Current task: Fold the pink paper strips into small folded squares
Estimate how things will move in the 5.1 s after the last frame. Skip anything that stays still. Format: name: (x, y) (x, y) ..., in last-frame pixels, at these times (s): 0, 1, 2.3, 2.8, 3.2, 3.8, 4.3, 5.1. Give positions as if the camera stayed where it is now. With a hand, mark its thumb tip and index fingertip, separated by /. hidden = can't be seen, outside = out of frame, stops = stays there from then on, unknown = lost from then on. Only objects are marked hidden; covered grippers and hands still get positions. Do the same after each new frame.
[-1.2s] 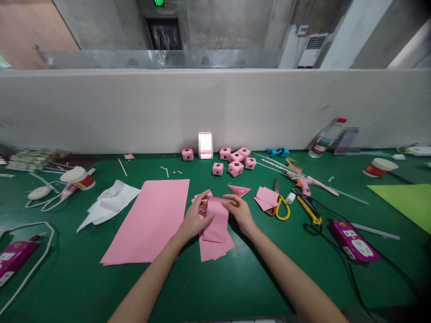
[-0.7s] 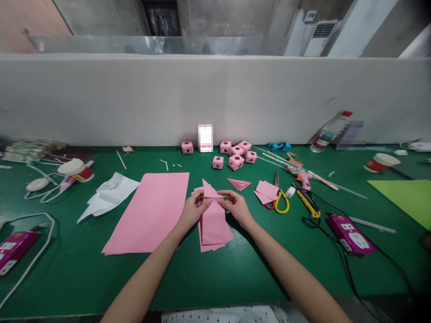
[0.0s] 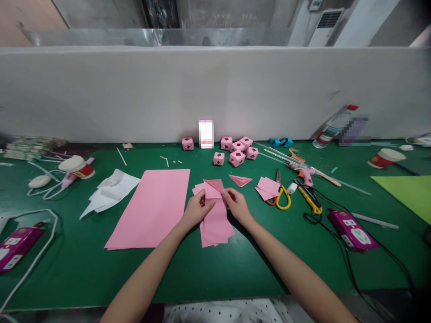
pink paper strip: (215, 211) (209, 212) (208, 213) (209, 217) (213, 216) (213, 209) (213, 210) (217, 220)
left hand: (216, 200)/(211, 201) (206, 192)/(209, 192) (215, 200)/(212, 200) (216, 204)/(212, 203) (214, 199)/(212, 202) (208, 194)/(207, 196) (215, 202)/(212, 203) (214, 199)/(211, 204)
right hand: (222, 192)/(220, 196) (224, 196)/(217, 194) (219, 195)/(219, 197) (218, 197)/(217, 199) (217, 198)/(216, 200) (215, 204)/(215, 194) (215, 202)/(214, 199) (218, 198)/(217, 202)

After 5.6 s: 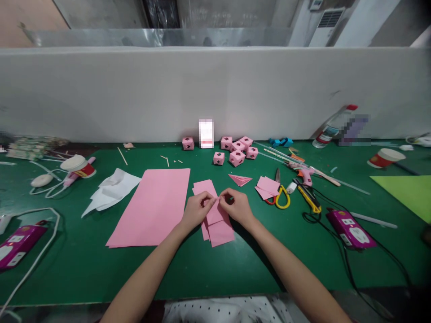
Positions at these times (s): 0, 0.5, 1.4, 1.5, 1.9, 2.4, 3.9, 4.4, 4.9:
pink paper strip: (218, 220) (216, 216) (225, 208) (224, 208) (223, 213) (221, 225) (214, 213) (214, 203) (216, 198)
left hand: (215, 199)/(214, 204) (213, 197)/(214, 200) (220, 206)/(215, 210) (220, 207)/(214, 212) (217, 199)/(217, 199) (217, 203)/(217, 203) (212, 193)/(213, 195) (211, 182)/(211, 184) (208, 184)/(209, 185)
right hand: (222, 199)/(220, 200) (218, 195)/(217, 199) (233, 186)/(231, 189) (232, 186)/(230, 189) (224, 194)/(225, 196) (220, 198)/(219, 200) (217, 192)/(216, 195) (217, 180)/(215, 183) (218, 183)/(218, 186)

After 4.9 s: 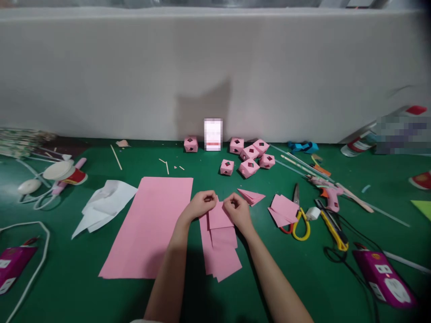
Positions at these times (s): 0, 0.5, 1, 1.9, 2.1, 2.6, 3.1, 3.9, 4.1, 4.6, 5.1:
pink paper strip: (222, 223) (227, 221) (219, 212) (211, 199) (210, 204) (218, 200) (217, 201) (215, 197) (215, 194) (212, 193) (221, 202)
left hand: (213, 204)/(215, 206) (211, 195)/(208, 198) (214, 193)/(215, 191) (209, 190)/(209, 177) (211, 188)/(211, 182) (212, 186)/(209, 182) (214, 188)/(213, 184) (215, 184)/(219, 185) (216, 185)/(219, 186) (212, 183)/(214, 187) (215, 186)/(219, 185)
right hand: (225, 203)/(225, 206) (231, 196)/(233, 201) (229, 191)/(227, 191) (226, 192)/(222, 185) (225, 192)/(221, 189) (226, 189)/(226, 182) (224, 191)/(222, 188) (222, 186)/(220, 186) (222, 188)/(219, 186) (244, 179)/(242, 180) (228, 189)/(223, 189)

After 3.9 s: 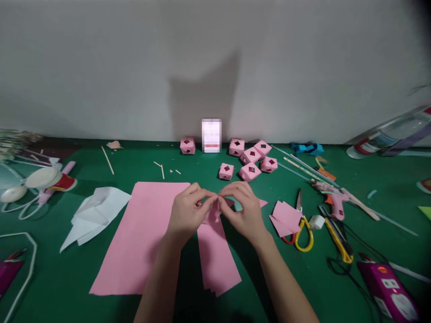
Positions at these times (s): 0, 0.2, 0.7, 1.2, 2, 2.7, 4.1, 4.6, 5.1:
pink paper strip: (213, 211) (213, 207) (210, 208) (219, 221) (220, 216) (212, 216) (207, 208) (203, 207) (200, 207)
left hand: (214, 196)/(217, 197) (215, 197)/(217, 198) (210, 198)/(212, 201) (213, 202)/(217, 201) (216, 199)/(216, 199) (213, 203)/(219, 209) (209, 193)/(202, 178) stops
right hand: (221, 199)/(219, 198) (221, 200)/(218, 198) (246, 189)/(243, 190) (227, 206)/(221, 206) (225, 201)/(220, 199) (230, 193)/(221, 198) (219, 199)/(223, 200) (226, 198)/(225, 195) (227, 207)/(229, 198)

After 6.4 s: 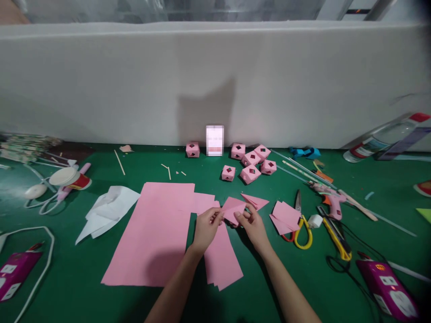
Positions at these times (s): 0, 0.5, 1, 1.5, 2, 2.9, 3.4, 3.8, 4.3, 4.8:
small pink paper square piece: (233, 211) (233, 220) (231, 222) (228, 227) (227, 227) (236, 225) (253, 212) (255, 206) stops
left hand: (224, 213)/(225, 216) (222, 216)/(228, 215) (225, 221)/(229, 220) (225, 223)/(226, 224) (217, 223)/(218, 225) (221, 221)/(221, 224) (221, 219)/(221, 223) (221, 218)/(221, 223) (212, 211)/(207, 197) (208, 210)/(206, 208)
right hand: (236, 213)/(238, 203) (240, 216)/(236, 214) (236, 216)/(233, 217) (230, 223)/(230, 223) (240, 218)/(240, 220) (247, 213)/(248, 218) (265, 209)/(268, 205) (271, 208)/(272, 212) (259, 210)/(259, 213) (246, 217)/(246, 217)

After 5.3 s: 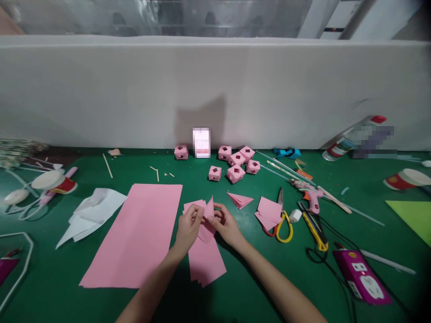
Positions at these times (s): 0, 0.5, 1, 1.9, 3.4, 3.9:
pink paper strip: (205, 223) (208, 222) (209, 224) (211, 226) stops
left hand: (204, 210)/(204, 217) (204, 211)/(203, 203) (209, 214)/(209, 206) (211, 219)/(213, 210) (210, 221)/(214, 212) (210, 222)/(214, 213)
right hand: (208, 218)/(209, 206) (211, 216)/(211, 210) (212, 215)/(211, 214) (215, 211)/(214, 213) (221, 205)/(219, 206) (221, 206)/(220, 206)

